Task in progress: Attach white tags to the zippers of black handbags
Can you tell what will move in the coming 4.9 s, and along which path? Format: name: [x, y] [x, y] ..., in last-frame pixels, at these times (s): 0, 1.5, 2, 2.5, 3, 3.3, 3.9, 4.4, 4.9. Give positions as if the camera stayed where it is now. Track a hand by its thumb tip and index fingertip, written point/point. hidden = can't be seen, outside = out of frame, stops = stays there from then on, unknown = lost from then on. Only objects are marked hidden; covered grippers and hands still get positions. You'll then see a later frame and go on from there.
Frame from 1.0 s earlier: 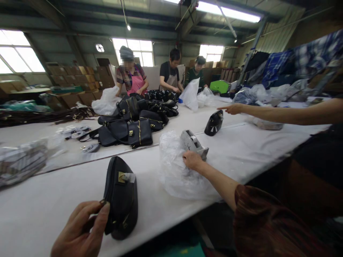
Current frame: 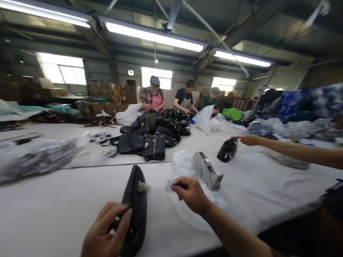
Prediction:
small black handbag: [135, 207] [127, 207] [130, 206] [128, 207] [127, 209] [127, 209] [127, 211] [126, 216] [127, 216]
small white tag: [170, 186] [133, 207] [137, 203] [136, 204] [131, 204] [130, 205] [129, 204] [131, 205] [134, 205]
left hand: [131, 214]/[131, 212] [129, 220]/[132, 212] [133, 222]/[135, 214] [130, 214]/[133, 213] [127, 216]/[131, 213] [127, 215]/[130, 213] [127, 215]/[131, 211] [121, 208]/[129, 221] [133, 211]/[134, 215]
right hand: [174, 186]/[172, 189] [134, 209]/[138, 217] [138, 207]/[144, 216] [136, 209]/[141, 215] [134, 209]/[135, 215] [136, 212]/[134, 217] [132, 209]/[128, 212] [133, 211]/[133, 211] [136, 209]/[135, 209]

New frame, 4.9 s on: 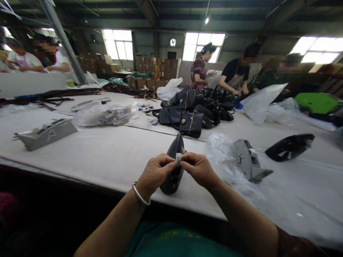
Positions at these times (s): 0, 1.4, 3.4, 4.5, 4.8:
small black handbag: [173, 164] [174, 159] [179, 162] [173, 152] [172, 151]
right hand: [179, 163]/[178, 163] [179, 160]/[181, 166] [270, 178]/[269, 181] [180, 167]/[178, 170] [180, 167]/[173, 163]

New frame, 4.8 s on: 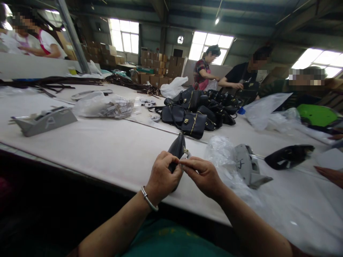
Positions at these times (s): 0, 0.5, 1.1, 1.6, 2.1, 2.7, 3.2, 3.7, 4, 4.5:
left hand: [178, 165]/[180, 164] [179, 165]/[180, 165] [178, 165]/[179, 165] [178, 165]/[179, 165] [179, 165]/[180, 165] [177, 165]/[174, 157] [178, 166]/[181, 163] [178, 163]/[180, 164] stops
right hand: [185, 167]/[178, 163] [184, 166]/[185, 151] [185, 165]/[187, 150] [185, 164]/[185, 150] [182, 162]/[184, 149] [180, 161]/[182, 162] [179, 161]/[183, 163] [183, 163]/[181, 162] [184, 163]/[183, 164] [182, 161]/[185, 154]

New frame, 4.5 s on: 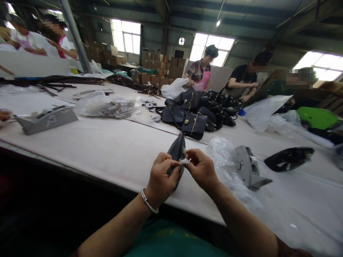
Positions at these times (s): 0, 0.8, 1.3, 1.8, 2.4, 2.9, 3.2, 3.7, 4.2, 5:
small black handbag: [177, 155] [177, 157] [176, 157] [174, 162] [174, 162] [176, 152] [176, 153] [177, 155] [178, 149] [180, 152]
left hand: [178, 166]/[181, 166] [178, 165]/[173, 157] [179, 164]/[178, 168] [177, 161]/[181, 153] [174, 159]/[173, 164] [178, 168]/[179, 170] [183, 174]/[187, 170] [178, 163]/[180, 162] [179, 161]/[178, 165] [181, 165]/[178, 158]
right hand: [182, 161]/[185, 154] [181, 163]/[181, 166] [183, 159]/[188, 171] [182, 162]/[181, 168] [181, 160]/[182, 169] [181, 158]/[187, 170] [181, 157]/[187, 167] [182, 157]/[186, 167] [183, 156]/[187, 169] [187, 164]/[185, 167]

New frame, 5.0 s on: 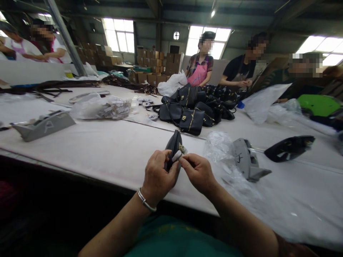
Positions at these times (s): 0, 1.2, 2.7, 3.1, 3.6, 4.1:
small black handbag: [174, 149] [171, 161] [173, 156] stops
small white tag: [176, 156] [176, 149] [173, 153] stops
left hand: [175, 162]/[172, 155] [171, 154]/[172, 155] [171, 184]/[172, 186] [174, 189]/[177, 188] [172, 186]/[173, 186] [169, 184]/[169, 185]
right hand: [181, 160]/[179, 164] [175, 153]/[179, 161] [179, 183]/[176, 178] [174, 180]/[174, 187] [179, 184]/[180, 189] [176, 187]/[176, 193]

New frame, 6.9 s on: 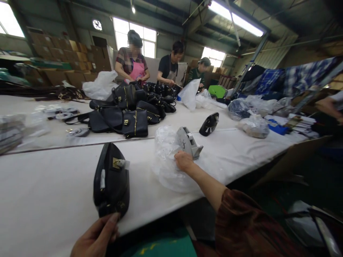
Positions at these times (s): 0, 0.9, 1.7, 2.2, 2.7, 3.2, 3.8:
small black handbag: [111, 181] [111, 182] [108, 184] [107, 183] stops
left hand: [116, 216]/[117, 217] [117, 217]/[118, 219] [113, 222]/[117, 229] [115, 224]/[119, 229] [115, 224]/[116, 231] [115, 227]/[115, 232] [109, 229]/[111, 231]
right hand: [177, 159]/[176, 160] [179, 154]/[177, 155] [121, 220]/[120, 222] [119, 220]/[121, 221] [116, 220]/[116, 225] [121, 221]/[118, 225] [117, 220]/[116, 224]

